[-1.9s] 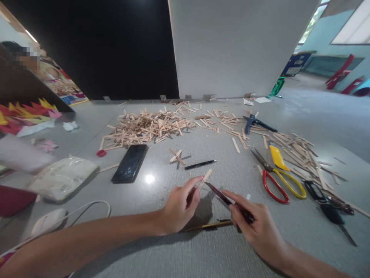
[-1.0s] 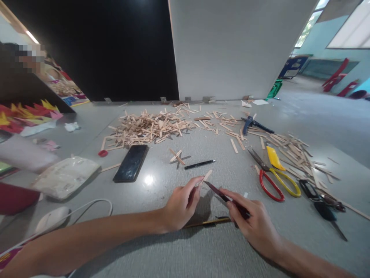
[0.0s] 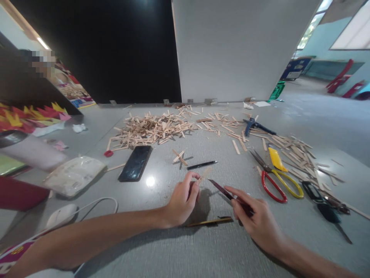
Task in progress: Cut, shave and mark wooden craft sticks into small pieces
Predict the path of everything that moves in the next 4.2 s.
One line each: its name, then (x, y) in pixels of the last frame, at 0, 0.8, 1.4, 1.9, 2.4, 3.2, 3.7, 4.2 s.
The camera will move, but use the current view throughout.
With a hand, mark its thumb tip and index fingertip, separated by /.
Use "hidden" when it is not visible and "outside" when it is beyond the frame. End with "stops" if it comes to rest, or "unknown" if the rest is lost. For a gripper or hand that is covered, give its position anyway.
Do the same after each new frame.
red craft knife: (230, 196) (232, 194) (234, 191) (237, 186) (240, 183) stops
slotted wooden craft stick: (203, 175) (204, 175) (207, 186) (206, 184) (205, 176) (208, 185) stops
right hand: (232, 199)/(220, 190) (233, 197)/(222, 188) (234, 193)/(224, 186) (237, 191)/(229, 179) (243, 183)/(240, 181) (244, 180)/(239, 182) unknown

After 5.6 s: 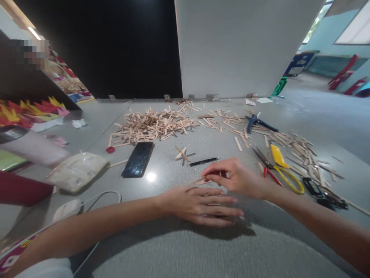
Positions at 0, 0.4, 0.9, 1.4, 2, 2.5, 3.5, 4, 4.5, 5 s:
red craft knife: (241, 180) (241, 180) (241, 180) (241, 180) (241, 180) (241, 180) (241, 180) (240, 171) (240, 165) (245, 162)
slotted wooden craft stick: (201, 182) (203, 179) (206, 177) (205, 176) (204, 161) (199, 146) (198, 140) (203, 148) (202, 173) (204, 170)
plain wooden craft stick: hidden (214, 149) (216, 156) (219, 158) (217, 161) (199, 164) (204, 149) (218, 158) (234, 169) (234, 164)
black pen: (205, 161) (205, 161) (205, 162) (204, 158) (199, 155) (195, 140) (192, 135) (198, 142) (202, 169) (202, 164)
left hand: (215, 217)/(235, 247) (207, 193)/(219, 194) (198, 173)/(201, 165) (190, 165)/(197, 170) (192, 160)/(193, 165) (187, 149)/(188, 154) (185, 145)/(187, 149) (189, 151)/(192, 156) (191, 167)/(190, 175) (192, 168)/(192, 173)
right hand: (206, 176)/(201, 182) (216, 157)/(217, 161) (225, 158)/(221, 161) (227, 159)/(222, 162) (224, 163)/(222, 167) (206, 166)/(205, 171) (206, 156)/(205, 157) (216, 176)/(214, 180) (251, 177)/(239, 175) (250, 176)/(237, 173)

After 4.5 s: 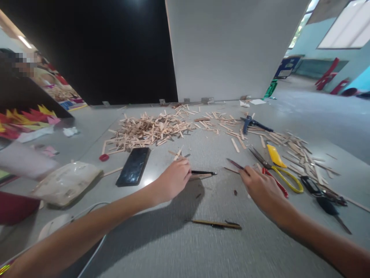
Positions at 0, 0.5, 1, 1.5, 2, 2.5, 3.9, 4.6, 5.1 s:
slotted wooden craft stick: (201, 178) (203, 175) (201, 162) (202, 162) (205, 163) (211, 188) (210, 185) (211, 183) (208, 183)
plain wooden craft stick: (233, 171) (233, 165) (233, 165) (231, 165) (231, 164) (231, 166) (218, 196) stops
left hand: (190, 172)/(189, 180) (190, 172)/(191, 178) (193, 162)/(191, 169) (193, 158)/(192, 164) (194, 168)/(195, 171) (198, 190)/(199, 192) (201, 191)/(204, 195) (201, 191)/(204, 196) (203, 193)/(203, 199)
right hand: (250, 179)/(238, 177) (249, 178)/(236, 175) (251, 178)/(237, 175) (251, 179)/(236, 174) (251, 179)/(235, 174) (249, 178)/(234, 175) (234, 171)/(238, 176) (232, 177)/(234, 180) (233, 178)/(233, 180)

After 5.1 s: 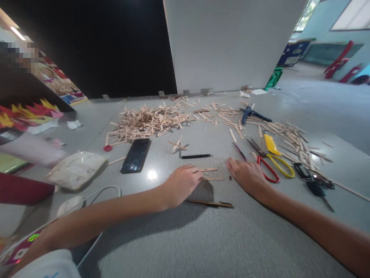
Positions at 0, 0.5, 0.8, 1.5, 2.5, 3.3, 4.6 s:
plain wooden craft stick: (213, 179) (213, 179) (213, 179) (207, 176) (201, 173) stops
black pen: (197, 157) (197, 157) (197, 157) (226, 157) (226, 167) (226, 168) (228, 163)
left hand: (200, 179)/(200, 184) (203, 201)/(198, 208) (198, 193)/(204, 190) (218, 214)/(213, 190) (216, 209)/(211, 188) (214, 208)/(211, 188) (214, 207)/(209, 188)
right hand: (229, 166)/(229, 168) (230, 165)/(230, 169) (221, 160)/(219, 160) (210, 163)/(214, 165) (202, 171)/(214, 178) (202, 172)/(213, 178) (203, 169)/(215, 176)

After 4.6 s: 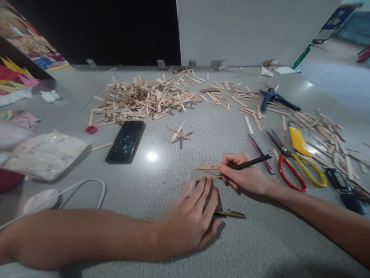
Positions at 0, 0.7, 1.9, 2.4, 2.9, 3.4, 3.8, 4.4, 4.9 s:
black pen: (246, 164) (247, 173) (250, 156) (250, 156) (249, 157) (248, 176) (246, 175) (244, 172) (243, 170)
right hand: (210, 168)/(226, 177) (210, 168)/(227, 181) (218, 154)/(231, 164) (216, 156)/(230, 167) (214, 158)/(229, 168) (214, 172)/(228, 183) (211, 174)/(227, 183) (209, 173)/(225, 182) (208, 172)/(224, 181)

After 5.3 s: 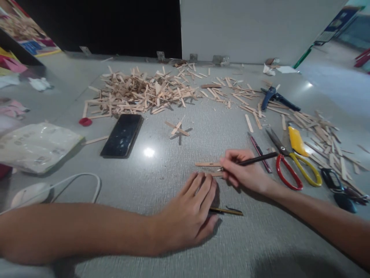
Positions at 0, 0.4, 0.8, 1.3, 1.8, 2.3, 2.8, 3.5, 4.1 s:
plain wooden craft stick: (214, 175) (217, 177) (220, 185) (215, 179) (210, 182) (212, 180) stops
black pen: (249, 161) (274, 153) (272, 156) (268, 157) (258, 160) (245, 168) (243, 166) stops
left hand: (219, 219)/(218, 185) (227, 223)/(221, 180) (217, 202)/(220, 186) (211, 184)/(204, 187) (210, 199)/(214, 173) (219, 200)/(213, 167) stops
right hand: (213, 159)/(227, 172) (224, 147)/(244, 162) (222, 153)/(241, 164) (223, 157)/(238, 166) (219, 161)/(234, 169) (210, 169)/(223, 177) (208, 165)/(221, 176) stops

